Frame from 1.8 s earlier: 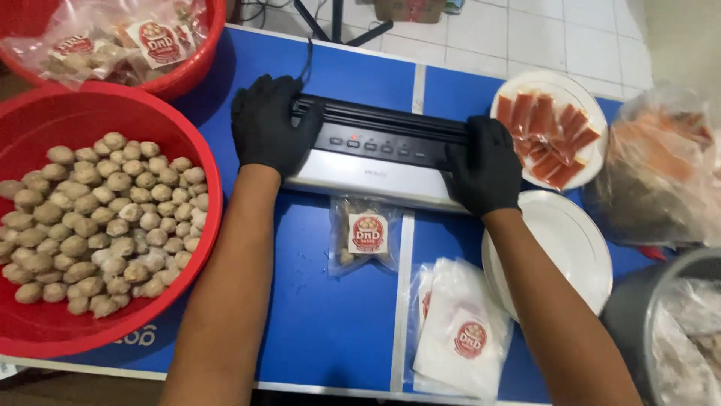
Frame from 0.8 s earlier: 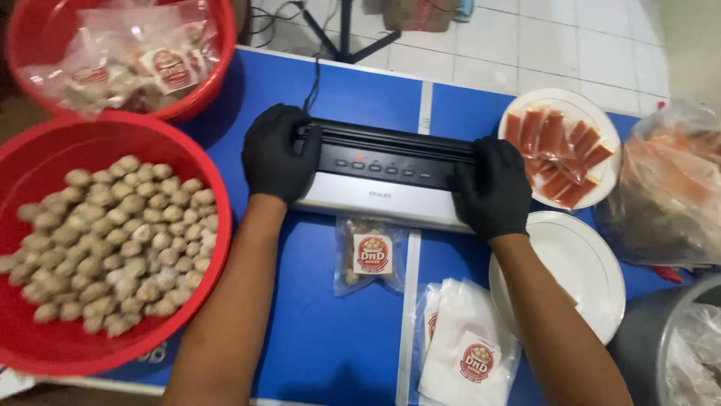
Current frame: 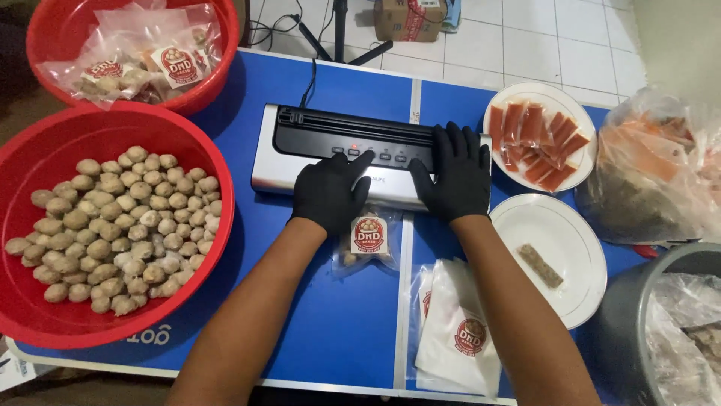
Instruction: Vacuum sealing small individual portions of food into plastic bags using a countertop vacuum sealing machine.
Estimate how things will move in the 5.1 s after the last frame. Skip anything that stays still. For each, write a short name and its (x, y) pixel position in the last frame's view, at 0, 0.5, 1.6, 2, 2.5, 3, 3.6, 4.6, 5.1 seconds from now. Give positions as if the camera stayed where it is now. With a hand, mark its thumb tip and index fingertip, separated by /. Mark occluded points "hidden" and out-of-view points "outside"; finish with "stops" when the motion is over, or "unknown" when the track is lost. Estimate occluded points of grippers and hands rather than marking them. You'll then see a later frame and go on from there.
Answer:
left hand: (365, 179)/(374, 155) (364, 179)/(362, 155) (354, 178)/(358, 165) (357, 182)/(360, 169) (359, 186)/(361, 175) (359, 183)/(361, 177) stops

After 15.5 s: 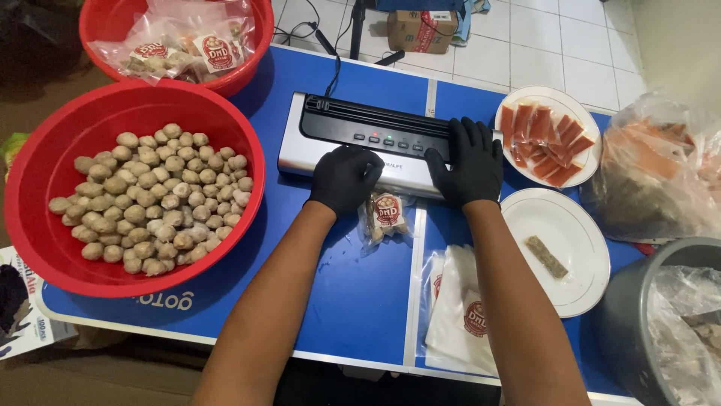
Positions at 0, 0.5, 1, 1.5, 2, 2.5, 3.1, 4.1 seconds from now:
left hand: (377, 167)/(380, 166) (378, 167)/(379, 166) (377, 167)/(380, 167) (377, 167)/(379, 165) (377, 167)/(379, 165) (378, 168)/(379, 167) (346, 150)/(346, 148) (315, 143)/(276, 151)
right hand: (429, 154)/(452, 121) (428, 154)/(453, 121) (429, 154)/(453, 121) (429, 154)/(453, 121) (429, 154)/(453, 121) (430, 153)/(453, 121) (431, 153)/(455, 122) (482, 173)/(499, 204)

